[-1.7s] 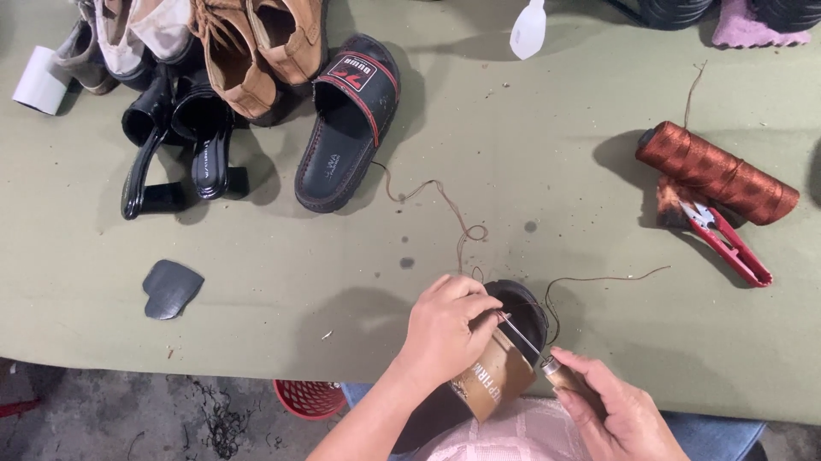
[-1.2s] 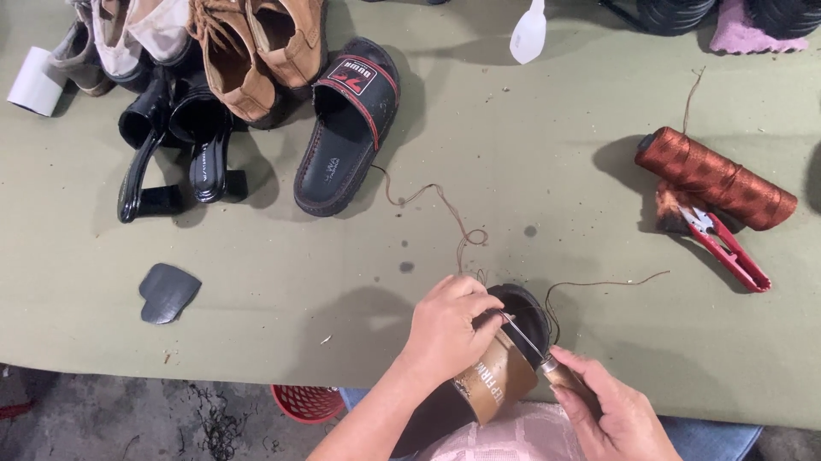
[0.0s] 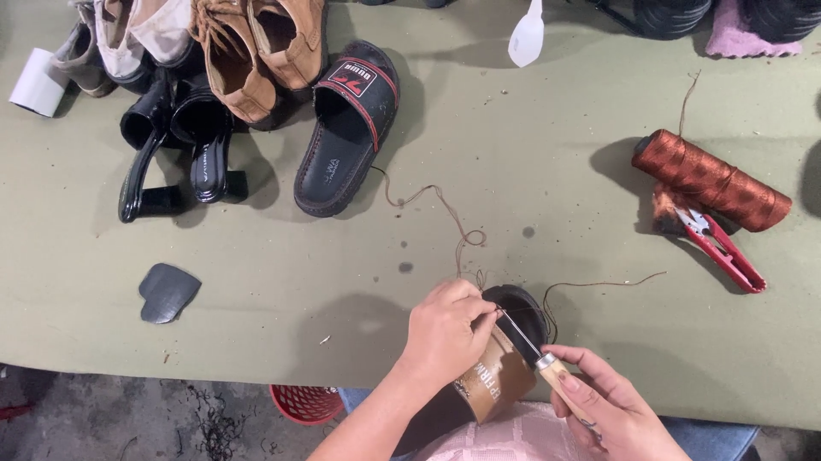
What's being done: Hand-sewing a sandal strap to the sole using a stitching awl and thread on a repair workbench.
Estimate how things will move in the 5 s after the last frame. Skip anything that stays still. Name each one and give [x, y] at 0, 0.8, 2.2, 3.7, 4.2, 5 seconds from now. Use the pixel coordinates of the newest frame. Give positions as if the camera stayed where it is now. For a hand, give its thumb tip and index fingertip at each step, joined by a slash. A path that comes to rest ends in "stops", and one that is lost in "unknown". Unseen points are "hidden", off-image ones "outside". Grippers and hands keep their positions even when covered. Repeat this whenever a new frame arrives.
wooden-handled stitching awl: [552, 370] [556, 355] [626, 284] stops
loose brown sewing thread: [459, 254] [460, 254] [458, 254] [459, 252] [461, 252] [449, 203]
left hand: [496, 307]/[493, 312] [494, 310]/[489, 317] [488, 302]/[515, 303] [498, 299]/[504, 285] [508, 311]/[508, 295] [506, 235]/[521, 246]
right hand: [566, 379]/[540, 353] [559, 370]/[549, 337] [523, 318]/[519, 300] [530, 321]/[522, 305] [516, 303]/[521, 304] [523, 317]/[521, 288]

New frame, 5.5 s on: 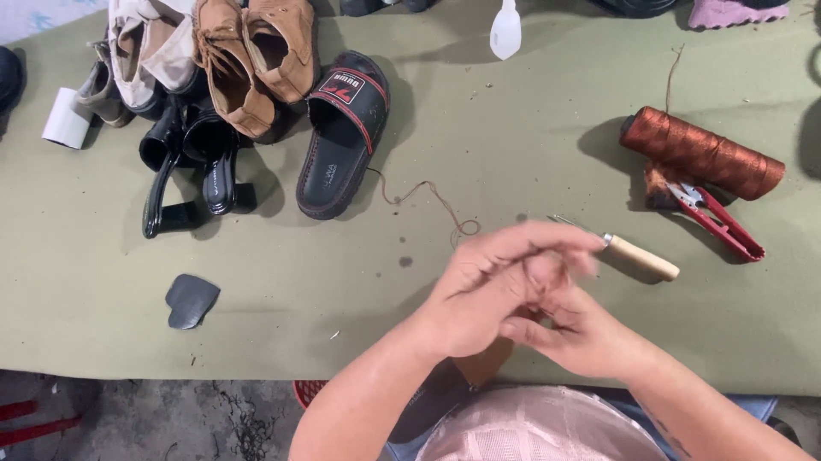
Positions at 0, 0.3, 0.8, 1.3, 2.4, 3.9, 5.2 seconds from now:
black slide sandal with tan strap: [455, 375] [455, 375] [462, 348] [458, 349] [475, 351] [470, 336] [473, 338]
wooden-handled stitching awl: [617, 246] [617, 246] [617, 246] [617, 246] [617, 246] [538, 301] [541, 295]
left hand: [543, 260]/[591, 246] [448, 251]/[450, 239] [468, 263]/[472, 261] [419, 196]/[426, 200] [487, 290]/[485, 276] [480, 266]/[477, 272] [479, 266]/[477, 273]
right hand: [507, 327]/[496, 310] [650, 295]/[636, 289] [511, 292]/[508, 258] [511, 301]/[505, 264] [545, 326]/[572, 344] [546, 330]/[546, 301] [555, 329]/[542, 294]

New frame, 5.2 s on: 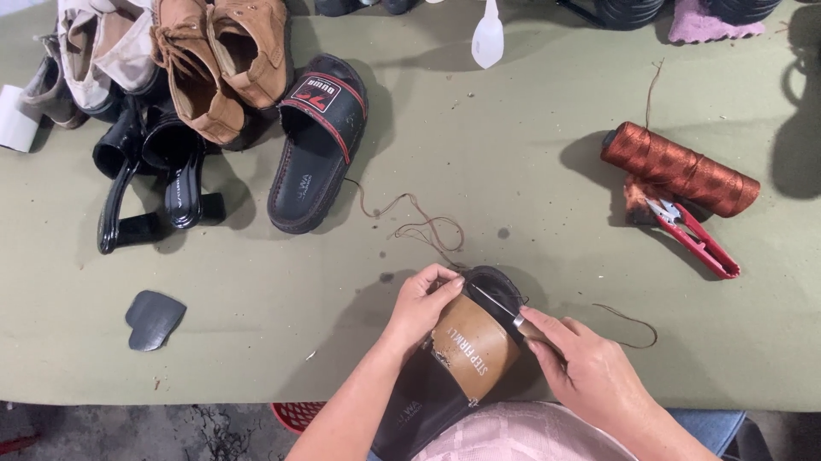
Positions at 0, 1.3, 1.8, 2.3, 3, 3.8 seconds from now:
black slide sandal with tan strap: [455, 360] [457, 359] [454, 358] [461, 363] [471, 386] [470, 383]
wooden-handled stitching awl: [527, 327] [525, 322] [506, 317] [504, 310] [542, 358] [539, 360]
left hand: [461, 281]/[460, 288] [460, 283]/[463, 288] [459, 292]/[461, 291] [459, 294]/[459, 294] [469, 289]/[479, 311] [500, 288]/[496, 292]
right hand: [538, 346]/[525, 310] [538, 342]/[524, 306] [516, 338]/[504, 300] [508, 313]/[495, 299] [556, 374]/[544, 338] [554, 378]/[544, 341]

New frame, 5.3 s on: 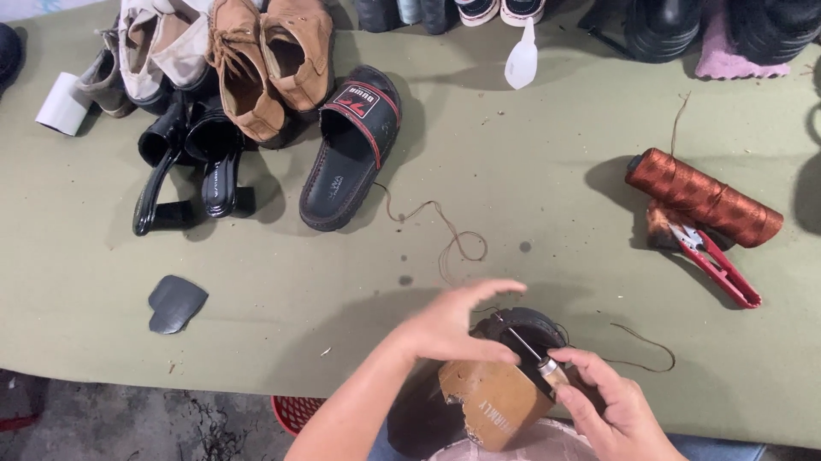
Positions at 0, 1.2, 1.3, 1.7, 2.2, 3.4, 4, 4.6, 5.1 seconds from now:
black slide sandal with tan strap: [480, 394] [480, 382] [479, 383] [482, 378] [480, 380] [474, 379] [487, 392] stops
wooden-handled stitching awl: [552, 373] [542, 361] [544, 363] [548, 359] [548, 358] [563, 384] [564, 375] [566, 373] [594, 380]
left hand: [511, 359]/[525, 290] [500, 330]/[508, 325] [498, 331]/[504, 327] [499, 323]/[510, 296] [500, 323]/[508, 304] [495, 319]/[508, 295] [515, 317]/[508, 312] [509, 320]/[507, 327] [509, 327]/[511, 331]
right hand: [561, 388]/[549, 358] [555, 380]/[544, 348] [555, 388]/[548, 351] [555, 383]/[550, 347] [557, 383]/[550, 350] [578, 406]/[565, 370] [573, 398]/[565, 359] [575, 394]/[566, 355] [601, 400]/[589, 360]

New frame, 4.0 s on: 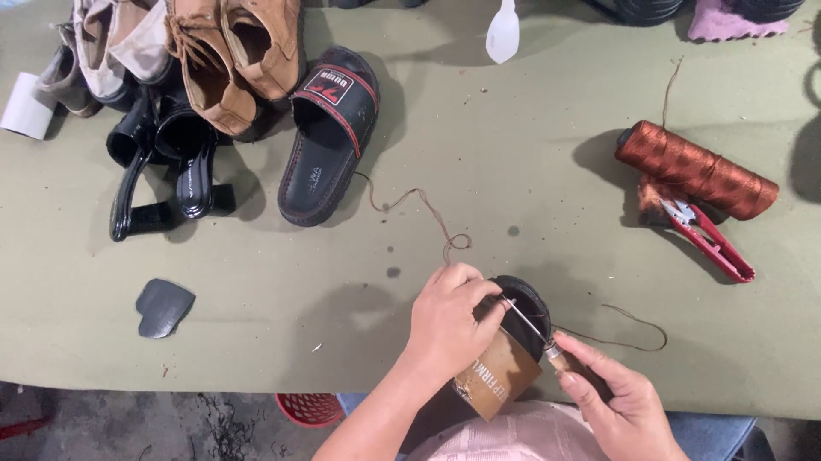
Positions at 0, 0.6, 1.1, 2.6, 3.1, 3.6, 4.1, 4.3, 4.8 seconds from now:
black slide sandal with tan strap: [480, 376] [482, 375] [479, 370] [464, 361] [459, 364] [469, 361] [467, 360] [461, 360] [457, 358]
wooden-handled stitching awl: [557, 356] [559, 354] [586, 359] [593, 293] [593, 293] [593, 293] [593, 293] [593, 293] [599, 286]
loose brown sewing thread: [449, 247] [449, 248] [448, 250] [437, 220] [431, 216] [450, 235] [487, 244] [486, 235] [455, 241]
left hand: [505, 301]/[498, 295] [500, 305]/[497, 311] [500, 311]/[502, 315] [485, 257]/[479, 264] [462, 253]/[467, 248] [500, 275]/[498, 279] [483, 205]/[483, 219] [484, 181]/[484, 193] [454, 248]/[448, 254]
right hand: [567, 377]/[558, 339] [569, 373]/[559, 335] [594, 378]/[581, 339] [520, 319]/[526, 277] [676, 331]/[646, 335] [517, 305]/[520, 272] [519, 307]/[514, 274] [514, 306]/[509, 275] [578, 307]/[595, 272]

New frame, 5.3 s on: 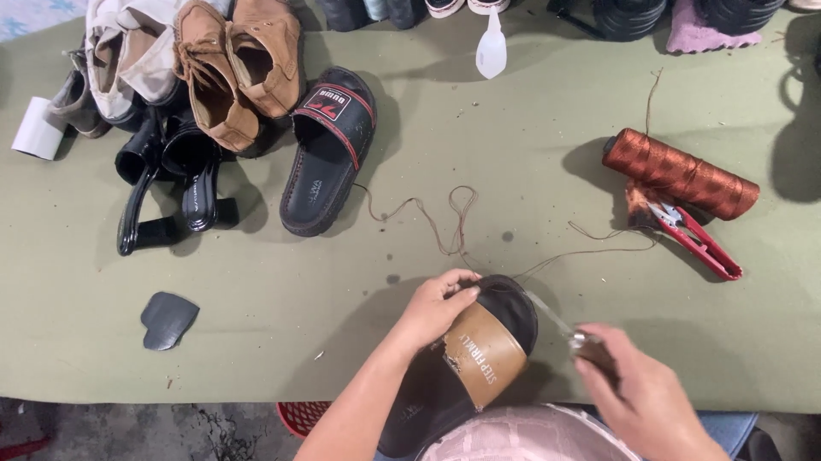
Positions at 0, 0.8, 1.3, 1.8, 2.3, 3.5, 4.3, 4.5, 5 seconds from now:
black slide sandal with tan strap: [464, 366] [462, 366] [461, 366] [463, 366] [462, 364] [453, 375] [454, 379] [454, 379] [460, 374]
wooden-handled stitching awl: [584, 343] [536, 330] [532, 334] [521, 329] [509, 316] [517, 342] stops
left hand: [475, 290]/[481, 283] [464, 290]/[471, 282] [464, 290]/[472, 279] [467, 291]/[471, 282] [462, 294]/[465, 282] [462, 278]/[465, 284] [472, 270]/[472, 277] [428, 262]/[412, 243] [482, 317]/[497, 310]
right hand: [584, 367]/[579, 334] [548, 349]/[542, 315] [542, 351]/[530, 316] [530, 347]/[519, 312] [521, 334]/[505, 303] [526, 353]/[515, 323] [529, 361]/[520, 329] [533, 359]/[521, 329] [523, 351]/[534, 355]

